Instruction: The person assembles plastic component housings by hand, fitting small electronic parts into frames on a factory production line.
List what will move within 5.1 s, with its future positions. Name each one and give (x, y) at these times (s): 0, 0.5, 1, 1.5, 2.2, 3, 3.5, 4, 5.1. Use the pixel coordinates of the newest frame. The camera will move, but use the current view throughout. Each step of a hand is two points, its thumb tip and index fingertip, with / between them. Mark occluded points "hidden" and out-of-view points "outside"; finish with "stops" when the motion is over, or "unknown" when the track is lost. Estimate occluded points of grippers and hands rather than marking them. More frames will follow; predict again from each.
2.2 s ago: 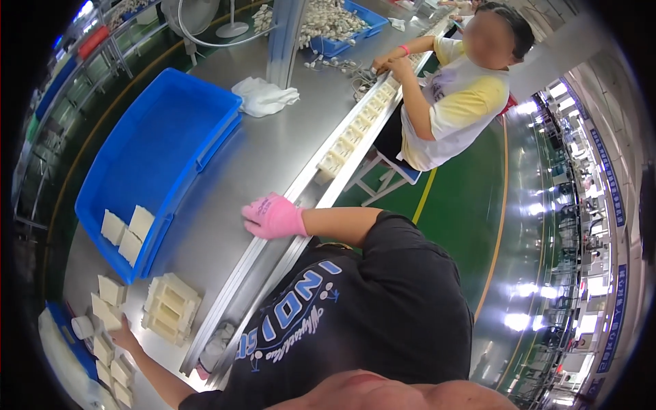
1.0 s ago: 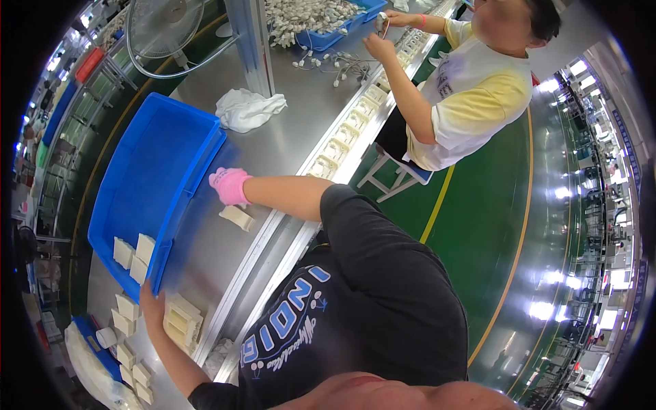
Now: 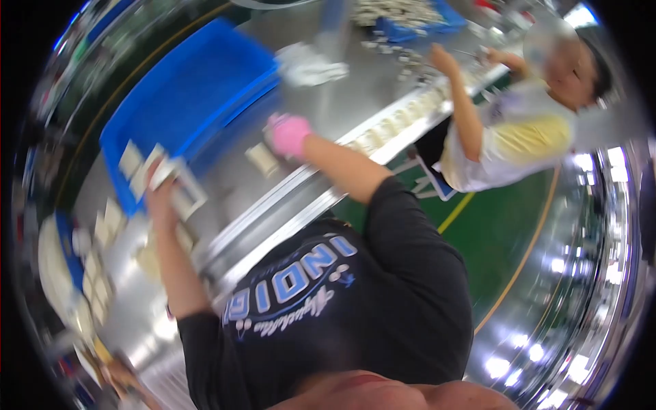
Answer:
cream plastic housing frame: (179, 187) (232, 168) (218, 163) (226, 171) (243, 179) (278, 195) (278, 195) (278, 195) hidden
cream plastic housing frame: (171, 236) (171, 236) (171, 236) (171, 236) (171, 236) (216, 163) (231, 158) (238, 166) hidden
cream plastic housing frame: hidden hidden hidden hidden hidden (167, 240) (167, 240) (167, 240) (180, 227)
cream plastic cover plate: (275, 133) (251, 177) (236, 163) (246, 164) hidden hidden hidden hidden hidden
cream plastic cover plate: hidden hidden hidden hidden (278, 142) (262, 142) (240, 161) (244, 166) hidden
left hand: (171, 176)/(162, 157) (231, 160)/(236, 159) (221, 161)/(227, 151) (244, 161)/(247, 153) (159, 227)/(154, 216) (211, 155)/(216, 153) (228, 158)/(235, 150) (240, 159)/(243, 152) (170, 224)/(175, 213)
right hand: (277, 138)/(278, 126) (254, 173)/(263, 176) (240, 166)/(236, 142) (250, 151)/(239, 130) (335, 158)/(324, 140) (263, 143)/(271, 138) (243, 165)/(239, 144) (251, 168)/(239, 147) (285, 147)/(284, 134)

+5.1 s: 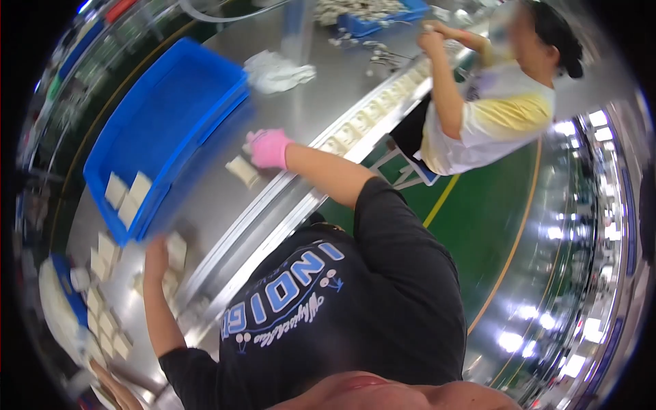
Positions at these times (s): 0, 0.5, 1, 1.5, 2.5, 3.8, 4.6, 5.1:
cream plastic housing frame: (172, 251) (201, 191) (194, 192) (193, 198) hidden hidden hidden hidden
cream plastic housing frame: hidden (153, 282) (153, 282) (153, 282) (165, 268) (206, 185) (212, 177) (228, 179)
cream plastic cover plate: (252, 147) (238, 158) (217, 180) (218, 184) hidden hidden hidden hidden
cream plastic cover plate: hidden hidden hidden hidden (258, 153) (216, 184) (215, 184) (225, 187)
left hand: (162, 250)/(166, 239) (206, 176)/(208, 173) (202, 180)/(206, 170) (211, 180)/(215, 169) (162, 250)/(155, 244) (196, 186)/(203, 173) (196, 186)/(202, 171) (215, 186)/(218, 175)
right hand: (261, 157)/(258, 145) (238, 159)/(239, 151) (221, 183)/(216, 161) (222, 185)/(207, 170) (285, 161)/(282, 145) (219, 191)/(210, 166) (218, 192)/(203, 166) (224, 173)/(209, 155)

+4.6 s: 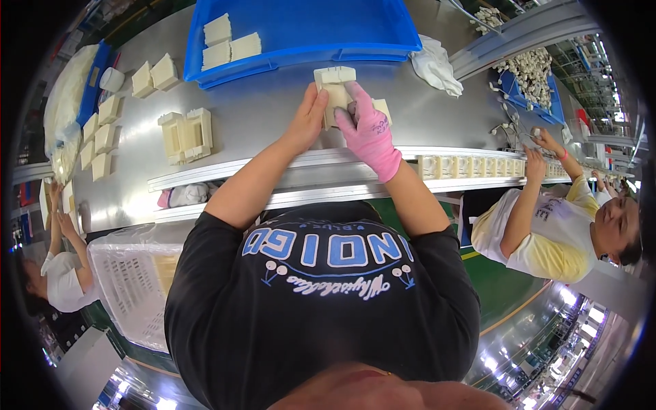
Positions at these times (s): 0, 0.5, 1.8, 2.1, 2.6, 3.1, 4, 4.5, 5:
cream plastic housing frame: (335, 95) (340, 109) (407, 167) stops
cream plastic housing frame: (199, 131) (199, 131) (236, 102) (298, 88) (335, 92) (334, 93) (332, 91) (337, 100) (331, 87)
cream plastic cover plate: hidden hidden (380, 110) (370, 94) (335, 100) (332, 99) (332, 101) (337, 104) (335, 97)
left hand: (324, 90)/(333, 83) (344, 107)/(347, 99) (236, 95)/(236, 92) (297, 80)/(303, 79) (325, 88)/(333, 84) (327, 89)/(334, 85) (328, 92)/(326, 85) (336, 100)/(334, 91) (322, 87)/(328, 76)
right hand: (340, 113)/(350, 82) (367, 106)/(367, 80) (377, 119)/(384, 103) (366, 96)/(374, 89) (339, 105)/(350, 84) (340, 111)/(343, 84) (335, 127)/(342, 105) (338, 114)/(349, 106) (339, 108)/(352, 84)

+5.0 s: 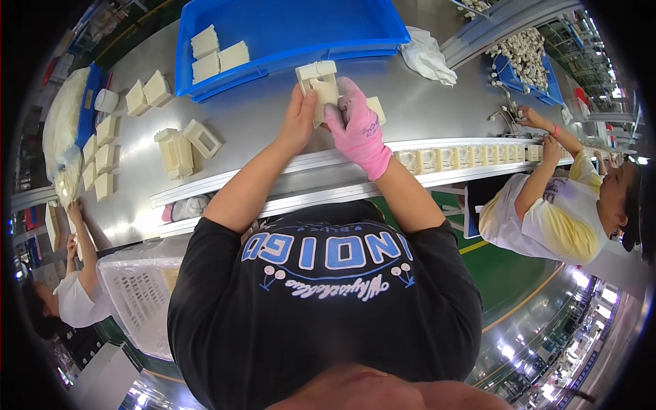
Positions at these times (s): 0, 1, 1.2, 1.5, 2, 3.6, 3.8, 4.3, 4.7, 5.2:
cream plastic housing frame: (319, 89) (319, 163) (347, 170) (380, 166) stops
cream plastic housing frame: (202, 138) (202, 138) (202, 138) (205, 146) (231, 125) (321, 88) (321, 92) (324, 97) (330, 134) (355, 171)
cream plastic cover plate: (325, 98) (319, 166) hidden hidden hidden hidden hidden hidden hidden hidden
cream plastic cover plate: (375, 110) (375, 110) (375, 110) (375, 110) (372, 104) (320, 96) (320, 97) (323, 102) (321, 142) hidden
left hand: (310, 89)/(316, 78) (323, 142)/(328, 139) (257, 116)/(255, 103) (200, 123)/(199, 117) (226, 116)/(225, 110) (308, 85)/(318, 75) (318, 87)/(323, 81) (323, 96)/(326, 90) (336, 129)/(340, 120) (160, 136)/(143, 125)
right hand: (330, 110)/(339, 83) (338, 154)/(329, 141) (339, 168)/(338, 154) (362, 132)/(363, 114) (368, 116)/(371, 101) (326, 100)/(334, 74) (327, 108)/(328, 80) (344, 103)/(336, 80) (346, 121)/(334, 99) (339, 153)/(343, 134)

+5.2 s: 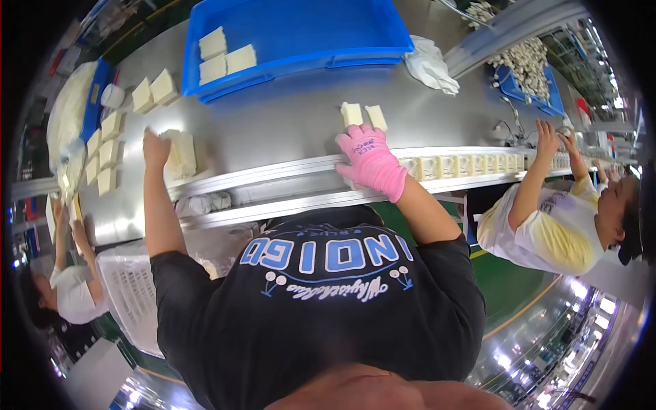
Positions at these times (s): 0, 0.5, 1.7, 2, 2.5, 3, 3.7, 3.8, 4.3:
cream plastic housing frame: (178, 153) (182, 128) (317, 102) (320, 104) (325, 109) (319, 179) (337, 181) stops
cream plastic housing frame: hidden (204, 146) (204, 146) (204, 146) (204, 146) (204, 146) (230, 137) (232, 137) (254, 121)
cream plastic cover plate: (376, 118) (371, 116) (322, 107) (321, 109) (325, 114) (318, 182) hidden hidden hidden
left hand: (167, 138)/(150, 126) (177, 123)/(171, 122) (310, 98)/(319, 93) (317, 99)/(323, 92) (326, 110)/(328, 100) (299, 141)/(305, 132) (231, 127)/(217, 113) (226, 126)/(224, 107) (245, 121)/(248, 113)
right hand: (340, 161)/(345, 142) (366, 123)/(370, 112) (327, 112)/(333, 89) (328, 120)/(330, 93) (338, 120)/(332, 94) (321, 166)/(314, 154) (344, 117)/(352, 106) (345, 120)/(352, 110) (340, 112)/(348, 99)

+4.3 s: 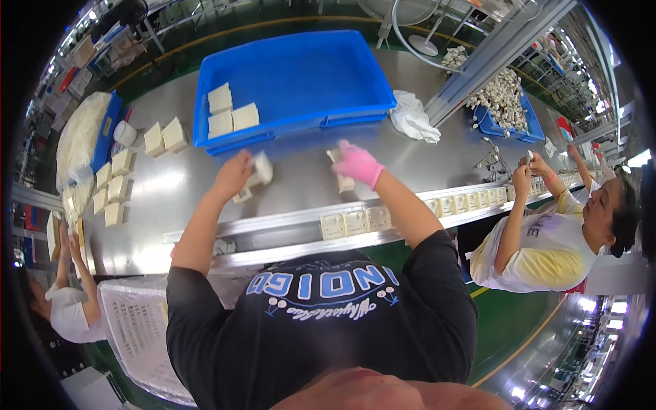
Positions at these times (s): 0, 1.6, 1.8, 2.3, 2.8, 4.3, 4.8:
cream plastic housing frame: (257, 171) (317, 157) (317, 158) (300, 214) (309, 226) stops
cream plastic housing frame: (242, 193) (242, 193) (242, 193) (242, 193) (242, 193) (295, 155) (298, 159)
cream plastic cover plate: (337, 161) (305, 161) (304, 162) (284, 216) hidden hidden hidden
cream plastic cover plate: hidden hidden hidden hidden (349, 173) (316, 171) (303, 167)
left hand: (248, 171)/(251, 164) (297, 157)/(303, 151) (297, 158)/(302, 152) (282, 203)/(291, 195) (280, 205)/(288, 196) (293, 153)/(295, 151) (288, 156)/(299, 149)
right hand: (334, 164)/(340, 152) (311, 182)/(311, 157) (316, 177)/(313, 160) (303, 207)/(295, 190) (289, 214)/(295, 203) (321, 167)/(319, 169) (308, 170)/(314, 148)

